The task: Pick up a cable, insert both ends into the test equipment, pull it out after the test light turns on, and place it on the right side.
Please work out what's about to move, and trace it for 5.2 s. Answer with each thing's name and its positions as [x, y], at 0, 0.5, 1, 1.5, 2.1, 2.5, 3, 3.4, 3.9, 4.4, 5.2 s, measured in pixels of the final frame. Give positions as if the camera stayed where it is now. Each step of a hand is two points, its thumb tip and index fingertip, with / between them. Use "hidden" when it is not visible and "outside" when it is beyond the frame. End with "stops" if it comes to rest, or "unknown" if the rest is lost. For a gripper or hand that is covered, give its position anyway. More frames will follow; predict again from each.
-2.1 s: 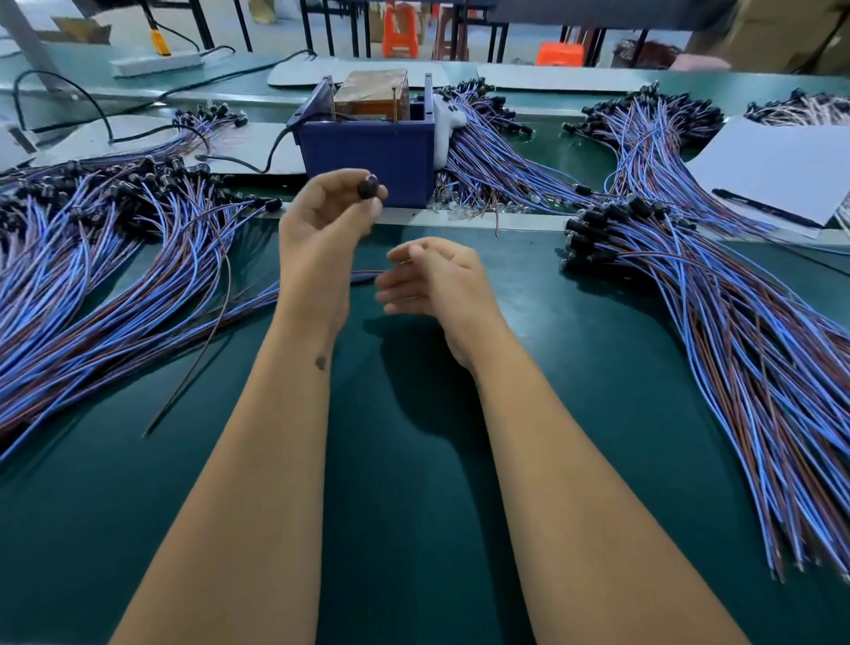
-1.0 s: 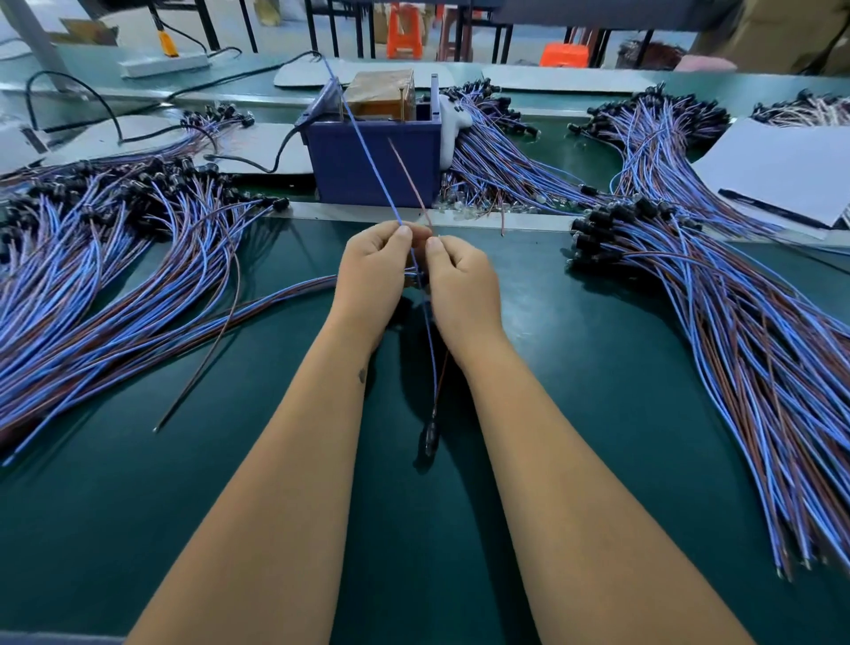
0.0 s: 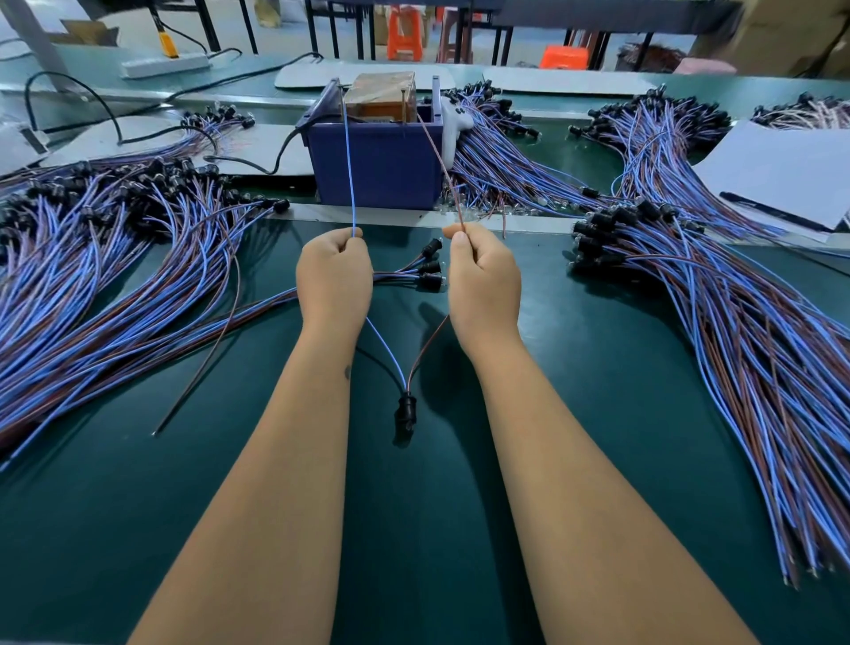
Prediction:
blue and brown cable with black bulb socket: [376, 331] [375, 333] [374, 330] [402, 297] [470, 240] [694, 296] hidden hidden hidden hidden hidden
blue and brown cable with black bulb socket: [259, 311] [259, 311] [259, 311] [259, 311] [259, 311] [259, 311] [259, 311] [262, 304] [295, 252] [396, 275] [435, 258]
left hand: [351, 251]/[367, 251] [350, 251]/[371, 253] [345, 245]/[360, 246] [411, 232]/[426, 238] [456, 242]/[457, 248] [648, 358]/[669, 349] [473, 281]/[482, 285] [409, 282]/[409, 282] [367, 234]/[386, 242] [415, 262]/[430, 276] [427, 241]/[442, 240]
right hand: [465, 235]/[441, 231] [462, 233]/[439, 230] [466, 232]/[442, 231] [408, 251]/[406, 280] [559, 206]/[546, 203] [694, 219]/[649, 191] [512, 225]/[485, 216] [434, 275]/[416, 269] [449, 257]/[439, 253] [432, 244]/[419, 264] [438, 243]/[430, 266]

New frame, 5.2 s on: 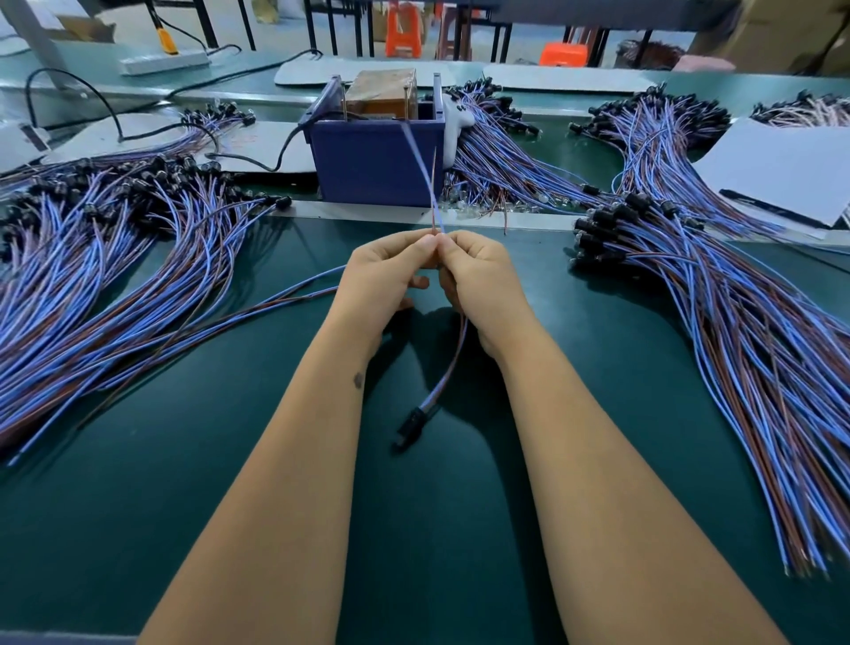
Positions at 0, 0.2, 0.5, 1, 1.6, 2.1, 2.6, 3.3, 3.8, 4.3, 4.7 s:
blue and brown cable with black bulb socket: [442, 253] [440, 253] [459, 310] [457, 309] [456, 310] [412, 291] [381, 237] [678, 286] hidden hidden hidden
blue and brown cable with black bulb socket: [263, 303] [263, 303] [263, 303] [263, 303] [263, 303] [263, 303] [263, 303] [263, 303] [263, 303] [292, 288] [303, 242]
left hand: [430, 237]/[445, 237] [429, 238]/[433, 237] [364, 219]/[376, 221] [347, 245]/[367, 232] [355, 247]/[376, 234] [403, 236]/[422, 240] [338, 215]/[354, 227] [581, 343]/[605, 341] [367, 246]/[376, 235] [358, 245]/[381, 268] [337, 232]/[357, 240]
right hand: [441, 239]/[433, 262] [433, 238]/[418, 257] [461, 229]/[430, 235] [470, 235]/[443, 232] [470, 239]/[441, 242] [410, 255]/[404, 280] [441, 282]/[435, 289] [660, 260]/[631, 226] [612, 216]/[582, 201] [455, 252]/[445, 256] [428, 286]/[424, 285]

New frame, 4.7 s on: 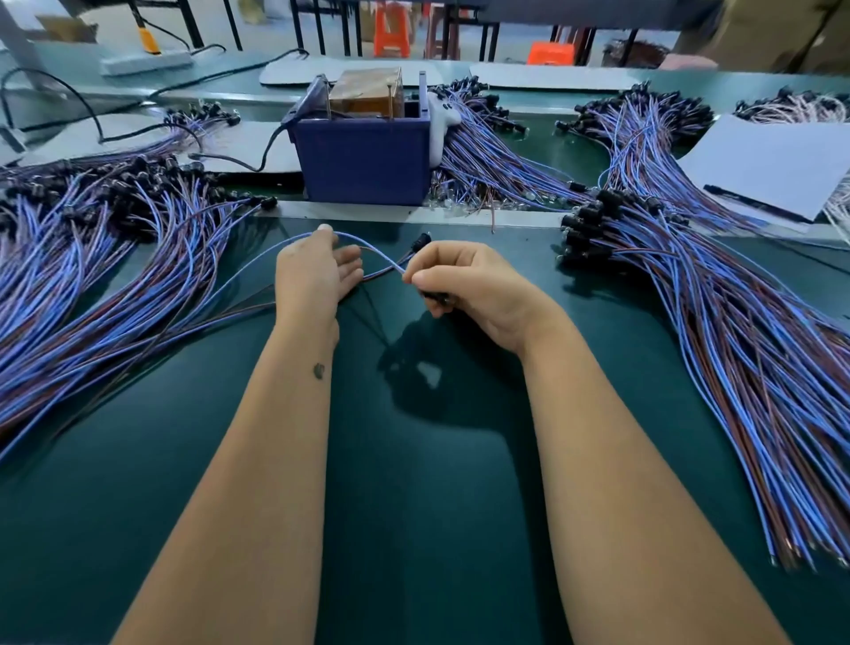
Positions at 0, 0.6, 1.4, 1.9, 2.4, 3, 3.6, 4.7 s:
blue and brown cable with black bulb socket: [286, 242] [413, 262] [350, 304] [349, 312] [352, 306] [358, 318] [376, 279] [420, 241]
left hand: [322, 232]/[343, 240] [421, 238]/[437, 246] [320, 211]/[345, 199] [309, 249]/[327, 233] [299, 265]/[310, 241] [324, 248]/[340, 241] [375, 237]/[397, 234] [381, 216]/[388, 233]
right hand: [414, 285]/[410, 283] [440, 229]/[424, 250] [453, 226]/[433, 230] [459, 229]/[438, 235] [468, 227]/[445, 233] [475, 227]/[453, 235] [412, 240]/[400, 253] [490, 233]/[456, 231]

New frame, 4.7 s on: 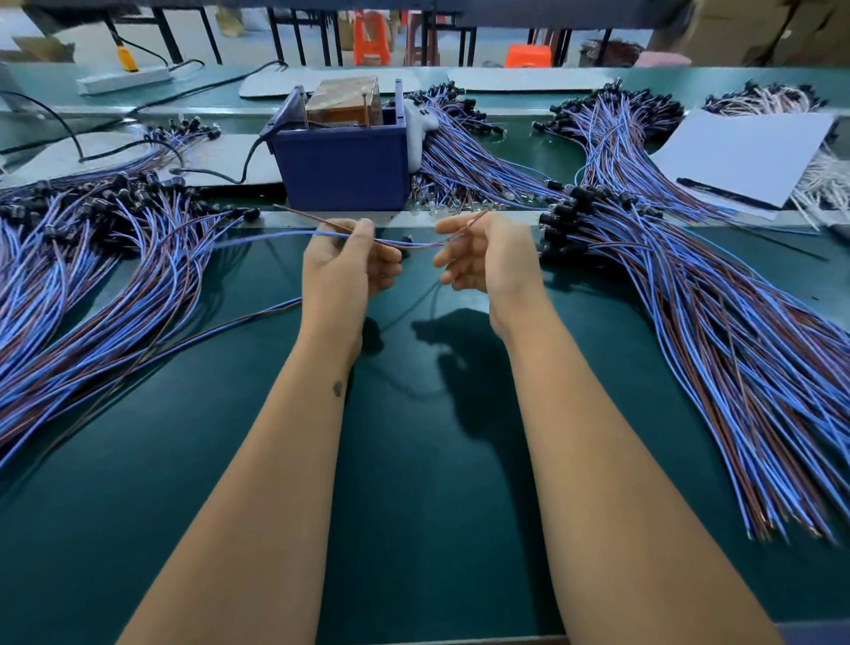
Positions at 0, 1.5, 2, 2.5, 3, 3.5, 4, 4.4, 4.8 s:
blue and brown cable with black bulb socket: [398, 245] [618, 332] hidden hidden hidden hidden hidden hidden hidden
blue and brown cable with black bulb socket: [242, 321] [242, 321] [242, 321] [249, 321] [338, 197] [306, 275] [402, 293] [344, 338] [347, 346]
left hand: [361, 222]/[368, 238] [611, 371]/[595, 372] [560, 313]/[574, 298] [368, 270]/[369, 266] [352, 253]/[370, 242] [305, 238]/[314, 235] [401, 274]/[425, 271] [325, 252]/[345, 241] [339, 230]/[359, 223]
right hand: [468, 234]/[435, 234] [606, 184]/[583, 194] [654, 224]/[646, 206] [422, 270]/[414, 234] [444, 243]/[434, 250] [355, 294]/[361, 329] [406, 251]/[394, 260] [446, 233]/[422, 241] [439, 235]/[419, 225]

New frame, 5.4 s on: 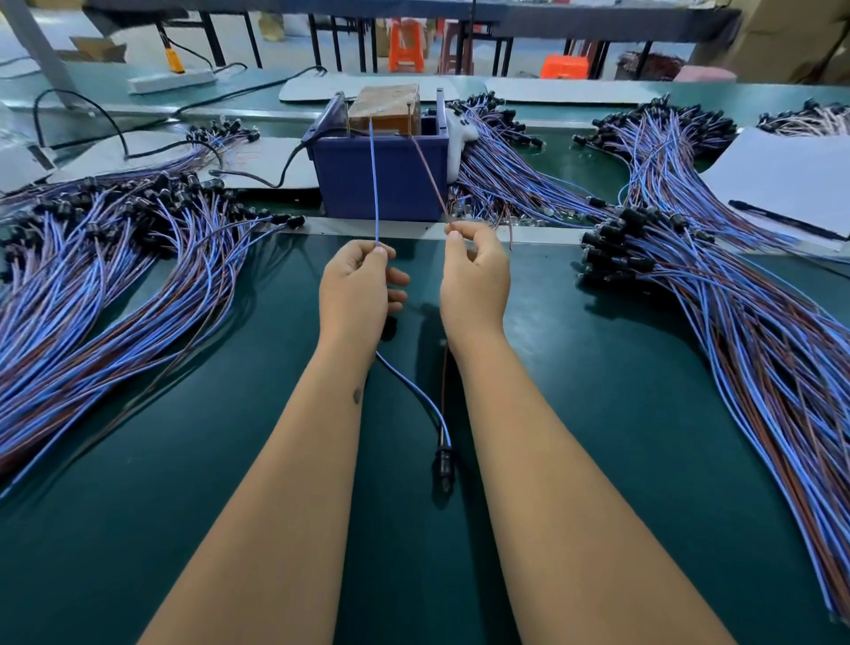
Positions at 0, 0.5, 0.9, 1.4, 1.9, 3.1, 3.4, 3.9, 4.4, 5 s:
blue and brown cable with black bulb socket: [384, 360] [375, 326] [372, 326] [367, 318] stops
left hand: [372, 252]/[392, 256] [344, 255]/[363, 249] [350, 251]/[369, 247] [342, 239]/[361, 236] [347, 234]/[366, 231] [345, 234]/[363, 230] stops
right hand: [457, 233]/[444, 229] [455, 227]/[445, 216] [448, 230]/[436, 218] [444, 229]/[430, 218] [443, 230]/[431, 215] [455, 231]/[442, 215] [457, 230]/[444, 214] [444, 231]/[432, 212] stops

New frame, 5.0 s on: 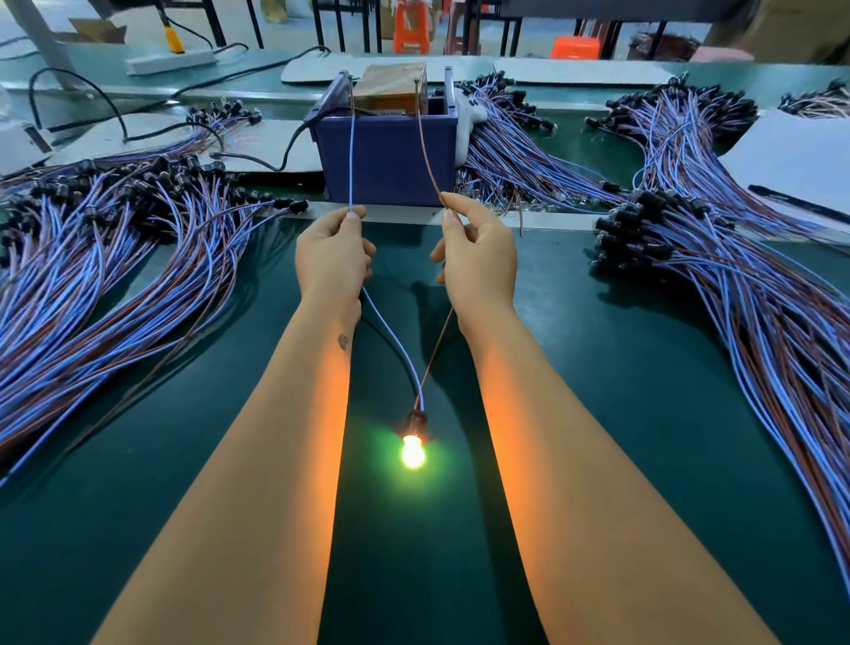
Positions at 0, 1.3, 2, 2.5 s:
blue and brown cable with black bulb socket: [372, 303] [344, 196] [663, 358] [754, 353]
left hand: [345, 217]/[366, 211] [251, 205]/[266, 207] [635, 399]/[637, 400] [782, 483]/[793, 464]
right hand: [453, 213]/[438, 193] [397, 267]/[390, 276] [655, 246]/[610, 213] [750, 229]/[717, 216]

